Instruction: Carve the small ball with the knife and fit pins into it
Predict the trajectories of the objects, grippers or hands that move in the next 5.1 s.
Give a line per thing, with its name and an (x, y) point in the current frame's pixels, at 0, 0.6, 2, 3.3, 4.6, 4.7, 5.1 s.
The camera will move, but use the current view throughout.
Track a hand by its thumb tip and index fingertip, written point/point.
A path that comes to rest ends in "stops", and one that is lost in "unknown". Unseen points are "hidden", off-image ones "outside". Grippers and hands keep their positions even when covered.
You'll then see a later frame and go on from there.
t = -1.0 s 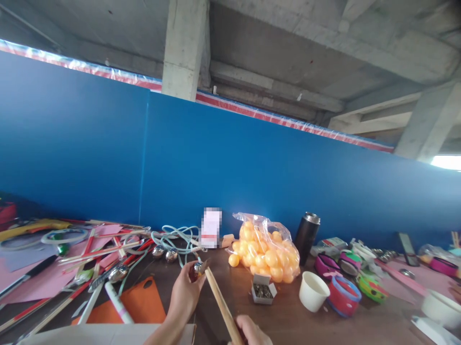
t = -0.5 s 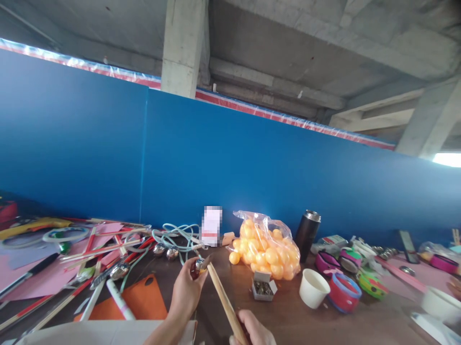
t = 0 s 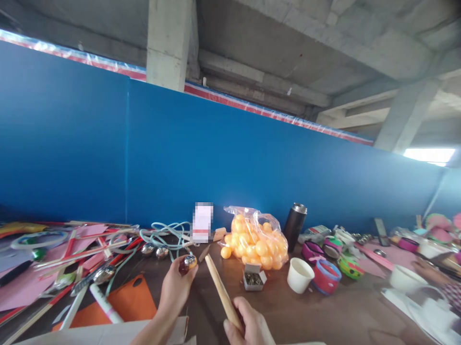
small orange ball studded with metal pins: (190, 263) (191, 260) (196, 264) (208, 269) (211, 272) stops
left hand: (195, 264)/(189, 258) (197, 264)/(191, 258) (201, 267)/(197, 258) (207, 275)/(208, 262) (212, 279)/(213, 265) stops

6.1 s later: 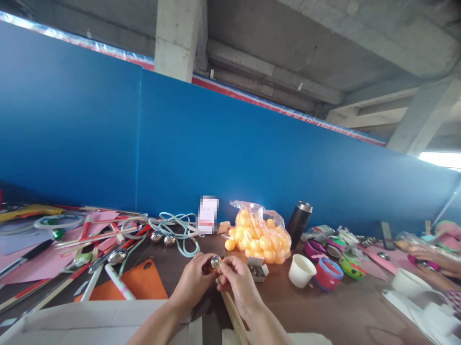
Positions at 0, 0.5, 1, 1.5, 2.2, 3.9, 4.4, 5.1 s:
small orange ball studded with metal pins: (215, 263) (215, 263) (215, 263) (214, 265) (215, 268) (198, 251) stops
small hammer with wooden handle: (230, 307) (230, 307) (230, 307) (230, 307) (230, 307) (225, 277) (229, 272) (225, 273)
left hand: (217, 267)/(218, 270) (217, 268)/(219, 269) (217, 267)/(217, 273) (215, 269)/(215, 276) (213, 273)/(216, 276) (204, 254)/(200, 247) stops
right hand: (221, 262)/(222, 266) (223, 261)/(222, 268) (221, 262)/(221, 267) (219, 263)/(221, 269) (219, 266)/(223, 269) (237, 309)/(233, 296) (239, 302)/(236, 295) (240, 305)/(235, 296)

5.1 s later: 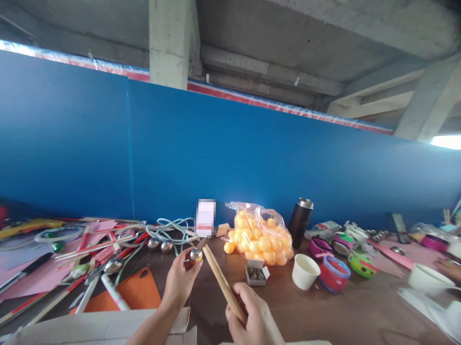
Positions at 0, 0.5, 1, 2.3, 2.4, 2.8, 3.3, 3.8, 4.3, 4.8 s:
small orange ball studded with metal pins: (196, 255) (196, 255) (195, 256) (195, 256) (195, 256) (196, 256) (191, 254) (192, 255) (196, 255) (208, 260)
small hammer with wooden handle: (220, 278) (218, 282) (218, 281) (214, 285) (213, 284) (217, 279) (220, 292) (217, 326) stops
left hand: (201, 260)/(197, 249) (201, 258)/(197, 252) (202, 257)/(197, 252) (201, 259)/(196, 251) (200, 258)/(196, 251) (200, 258)/(196, 250) (197, 256)/(191, 251) (199, 257)/(194, 251) (201, 257)/(196, 250) (210, 265)/(208, 251)
right hand: (235, 312)/(230, 302) (236, 313)/(229, 306) (236, 313)/(230, 304) (232, 312)/(229, 309) (232, 313)/(228, 308) (232, 307)/(231, 306) (231, 317)/(227, 318) (264, 281)/(261, 288) (254, 308)/(253, 308) (237, 285)/(240, 290)

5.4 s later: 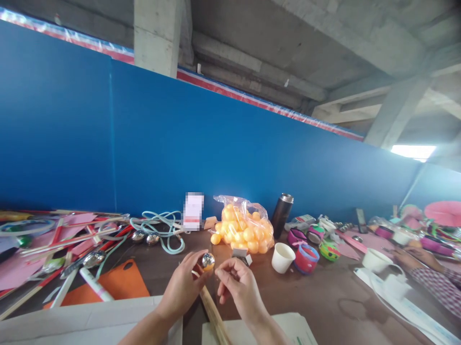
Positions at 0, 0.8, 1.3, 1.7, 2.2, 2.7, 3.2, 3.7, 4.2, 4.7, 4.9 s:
small orange ball studded with metal pins: (207, 262) (210, 265) (210, 268) (211, 269) (211, 269) stops
left hand: (208, 269)/(210, 253) (209, 274)/(213, 257) (209, 277)/(215, 266) (211, 276)/(216, 264) (212, 277)/(217, 264) (210, 278)/(216, 265) (211, 279)/(216, 266) (212, 280)/(217, 268) (214, 281)/(216, 268) (209, 281)/(214, 273) (209, 280)/(214, 273)

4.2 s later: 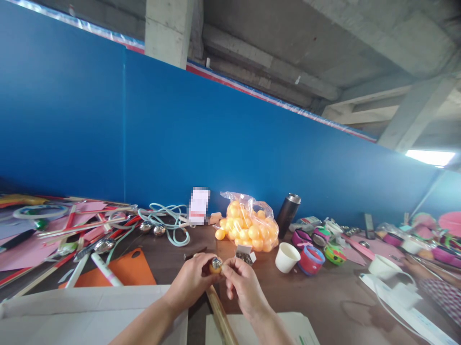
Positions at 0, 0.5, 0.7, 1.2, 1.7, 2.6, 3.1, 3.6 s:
small orange ball studded with metal pins: (216, 265) (215, 266) (215, 267) (216, 267) (193, 242) (181, 238) stops
small hammer with wooden handle: (218, 308) (218, 308) (218, 308) (218, 308) (204, 278) (207, 262) (211, 259) (204, 266)
left hand: (219, 275)/(221, 263) (214, 275)/(219, 267) (214, 274)/(219, 267) (214, 276)/(221, 268) (197, 246)/(194, 238) (187, 239)/(182, 235) stops
right hand: (225, 264)/(225, 270) (222, 264)/(224, 270) (222, 264)/(223, 269) (222, 264)/(225, 271) (217, 313)/(220, 301) (215, 289)/(217, 280) (221, 286)/(219, 276) (222, 292)/(215, 282)

